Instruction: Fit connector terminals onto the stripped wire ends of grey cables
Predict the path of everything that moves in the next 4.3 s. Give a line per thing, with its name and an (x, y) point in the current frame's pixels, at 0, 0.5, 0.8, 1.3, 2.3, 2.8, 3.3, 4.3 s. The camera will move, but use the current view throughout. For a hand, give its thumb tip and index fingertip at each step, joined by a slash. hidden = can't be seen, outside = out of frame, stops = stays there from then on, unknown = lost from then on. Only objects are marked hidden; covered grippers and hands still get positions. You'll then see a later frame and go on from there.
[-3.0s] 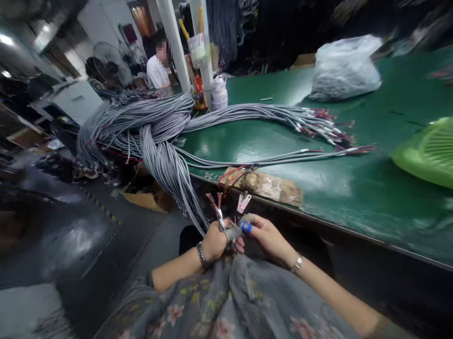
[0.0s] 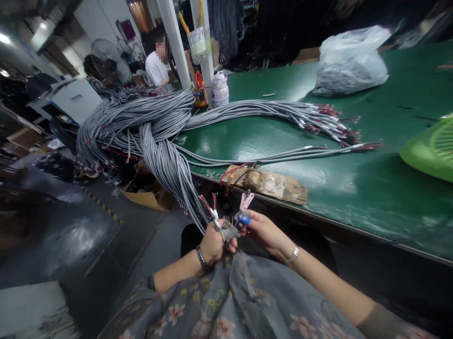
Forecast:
bunch of grey cables with stripped ends: (217, 224) (219, 215) (223, 214) (221, 220) (219, 222) (223, 222) (218, 222) (222, 214)
left hand: (240, 226)/(235, 233) (243, 216)/(237, 224) (246, 214)/(240, 221) (245, 221)/(239, 227) (240, 220)/(236, 229) (246, 225)/(240, 234) (240, 222)/(240, 234) (245, 216)/(241, 222)
right hand: (239, 216)/(240, 220) (252, 195)/(243, 205) (249, 191)/(240, 202) (253, 191)/(241, 203) (250, 200)/(239, 211) (241, 221)/(241, 224) (242, 223)/(244, 227) (248, 195)/(245, 202)

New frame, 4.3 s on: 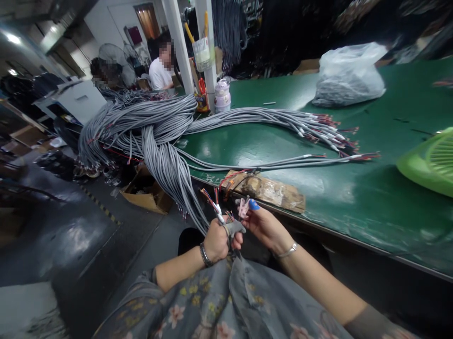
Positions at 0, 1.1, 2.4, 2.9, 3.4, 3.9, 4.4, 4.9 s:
bunch of grey cables with stripped ends: (221, 219) (218, 228) (216, 218) (218, 220) (215, 224) (214, 225) (218, 219) (218, 220)
right hand: (247, 201)/(244, 208) (240, 228)/(241, 229) (252, 198)/(241, 211) (249, 194)/(240, 202) unknown

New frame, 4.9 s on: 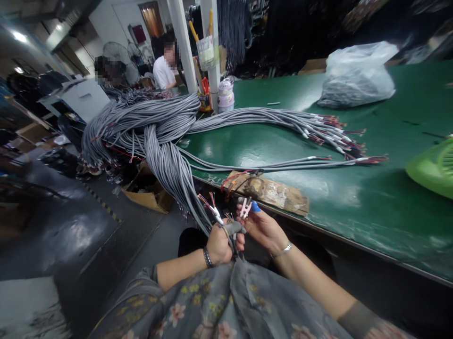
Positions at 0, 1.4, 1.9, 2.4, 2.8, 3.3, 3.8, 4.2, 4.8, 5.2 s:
left hand: (241, 221)/(240, 228) (241, 219)/(238, 227) (241, 219)/(238, 227) (242, 219)/(239, 227) (240, 220)/(239, 227) (238, 226)/(237, 234) (240, 227)/(238, 236) (242, 227)/(237, 235) (238, 233)/(239, 229) (241, 225)/(241, 223)
right hand: (249, 202)/(242, 203) (247, 200)/(242, 204) (249, 200)/(240, 206) (250, 200)/(239, 206) (255, 203)/(240, 209) (246, 227)/(242, 229) (244, 226)/(247, 234) (243, 226)/(245, 232) (249, 211)/(245, 220) (254, 198)/(239, 208)

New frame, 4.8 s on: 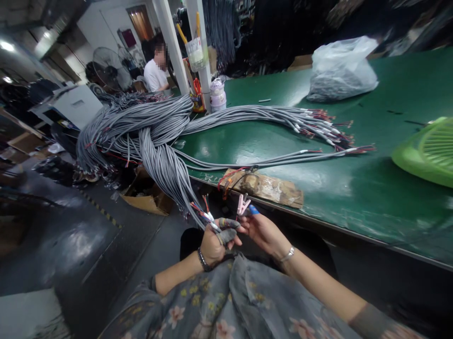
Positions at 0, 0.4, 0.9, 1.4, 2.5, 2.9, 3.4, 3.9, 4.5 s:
bunch of grey cables with stripped ends: (214, 225) (215, 219) (215, 221) (210, 219) (216, 228) (220, 226) (225, 228) (213, 223) (218, 227)
left hand: (236, 230)/(237, 226) (238, 222)/(238, 220) (236, 225)/(237, 222) (225, 216)/(229, 216) (229, 228)/(237, 228) (231, 220)/(236, 235) (245, 231)/(236, 236) (232, 220)/(230, 228) (238, 226)/(232, 237)
right hand: (246, 208)/(243, 217) (250, 194)/(236, 205) (254, 199)/(242, 208) (263, 211)/(255, 214) (248, 232)/(247, 232) (239, 226)/(240, 234) (236, 226)/(242, 228) (236, 226)/(240, 230) (231, 224)/(232, 226)

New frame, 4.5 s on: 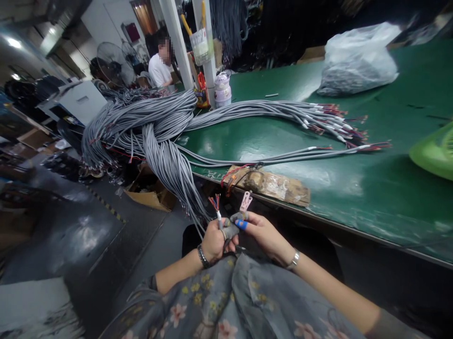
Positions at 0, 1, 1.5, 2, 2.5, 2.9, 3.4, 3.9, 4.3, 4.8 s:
bunch of grey cables with stripped ends: (220, 223) (219, 223) (215, 222) (214, 221) (223, 214) (226, 211) (226, 212) (223, 216) stops
left hand: (241, 223)/(235, 234) (240, 222)/(234, 234) (235, 221)/(230, 230) (234, 219)/(229, 228) (235, 222)/(232, 224) (236, 219)/(233, 222) (239, 220)/(236, 224) stops
right hand: (234, 221)/(234, 223) (237, 217)/(240, 221) (239, 218)/(237, 221) (237, 218)/(240, 223) (250, 196)/(241, 206) (252, 190)/(238, 198) (256, 191)/(241, 200) (250, 195)/(244, 207) (250, 194)/(243, 204) (251, 191)/(242, 199)

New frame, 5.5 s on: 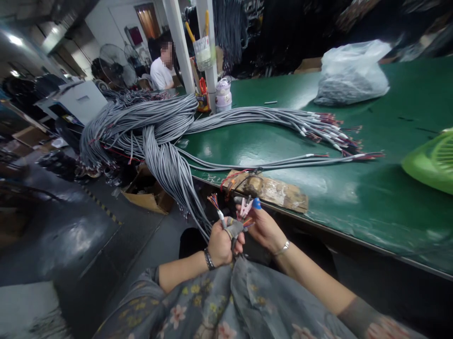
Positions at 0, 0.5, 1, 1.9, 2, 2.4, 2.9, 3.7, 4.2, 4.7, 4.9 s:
bunch of grey cables with stripped ends: (222, 221) (224, 221) (219, 225) (224, 221) (224, 221) (218, 228) (221, 229) (223, 230) stops
left hand: (244, 221)/(237, 229) (245, 221)/(239, 231) (240, 225)/(234, 233) (243, 219)/(237, 227) (243, 220)/(237, 228) (237, 225)/(232, 234) (240, 228)/(233, 238) (240, 230)/(232, 239) (242, 231)/(234, 238) (243, 231)/(236, 240) (243, 232)/(237, 242)
right hand: (250, 198)/(240, 206) (249, 197)/(244, 205) (259, 204)/(239, 211) (250, 198)/(240, 203) (251, 199)/(242, 204) (244, 216)/(238, 222) (234, 223)/(237, 228) (234, 229)/(237, 232) (235, 225)/(238, 229) (236, 230)/(240, 233) (237, 230)/(241, 233)

